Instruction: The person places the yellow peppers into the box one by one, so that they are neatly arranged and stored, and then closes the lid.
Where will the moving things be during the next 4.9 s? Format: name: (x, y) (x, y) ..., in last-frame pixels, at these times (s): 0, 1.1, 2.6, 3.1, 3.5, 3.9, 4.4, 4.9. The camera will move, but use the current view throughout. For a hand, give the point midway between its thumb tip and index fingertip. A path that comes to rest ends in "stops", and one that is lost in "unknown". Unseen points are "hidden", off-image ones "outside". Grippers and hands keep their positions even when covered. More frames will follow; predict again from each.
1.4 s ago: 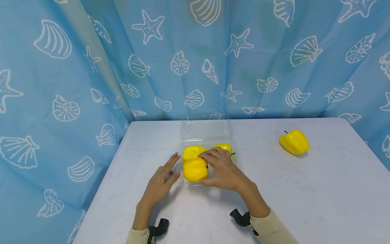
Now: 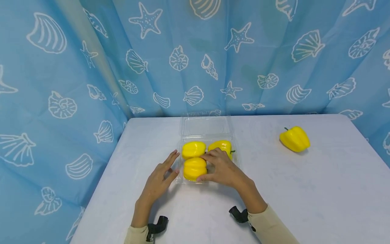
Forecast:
yellow bell pepper: (295, 139) (295, 139) (295, 139) (296, 139) (297, 139) (293, 140) (289, 139) (285, 138)
right hand: (201, 167) (204, 160) (275, 138) (292, 134) (304, 136) (304, 137) (301, 137) (291, 140)

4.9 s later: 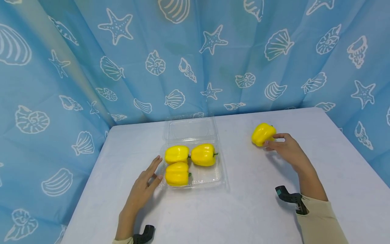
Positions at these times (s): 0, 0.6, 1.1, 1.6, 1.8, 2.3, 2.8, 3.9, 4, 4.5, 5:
yellow bell pepper: (264, 135) (264, 134) (263, 135) (263, 134) (263, 135) (265, 131) (258, 132) (248, 139) (247, 139) (243, 142) (240, 142)
right hand: (270, 136) (272, 130) (267, 131) (264, 131) (264, 132) (267, 129) (260, 130) (251, 137) (250, 137) (246, 138) (244, 140)

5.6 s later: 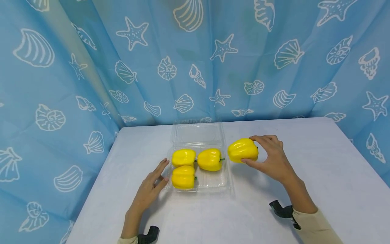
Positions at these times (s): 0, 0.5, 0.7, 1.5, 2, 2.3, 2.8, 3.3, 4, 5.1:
yellow bell pepper: (243, 150) (238, 154) (237, 154) (228, 160) (221, 167) (217, 169) (212, 173) (211, 174) stops
right hand: (247, 149) (242, 151) (240, 153) (231, 158) (224, 164) (220, 166) (215, 170) (215, 170) (213, 173) (217, 172)

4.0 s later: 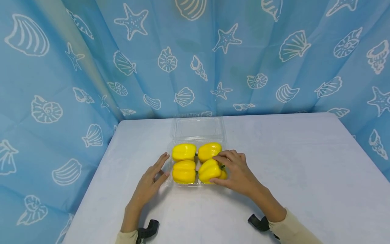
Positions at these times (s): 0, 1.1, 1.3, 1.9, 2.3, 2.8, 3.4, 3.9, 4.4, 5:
right hand: (214, 168) (218, 168) (222, 158) (235, 139) (229, 134) (227, 131) (225, 130) (227, 129) stops

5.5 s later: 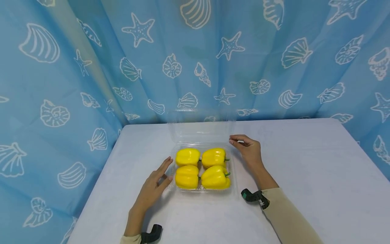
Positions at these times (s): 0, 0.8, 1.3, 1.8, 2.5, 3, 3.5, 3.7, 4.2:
clear plastic box with hinged lid: (202, 153) (202, 157) (202, 159) (202, 161) (202, 164) stops
right hand: (233, 138) (233, 142) (233, 143) (233, 144) (235, 145) stops

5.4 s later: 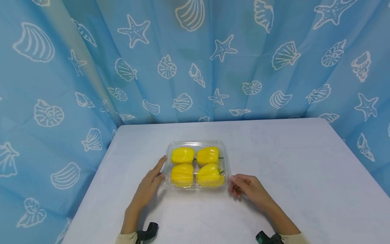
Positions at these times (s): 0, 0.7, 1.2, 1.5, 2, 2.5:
left hand: (169, 163) (169, 163) (170, 163) (170, 163) (168, 162) (167, 171)
right hand: (232, 180) (230, 182) (229, 180) (231, 168) (229, 164) (230, 165)

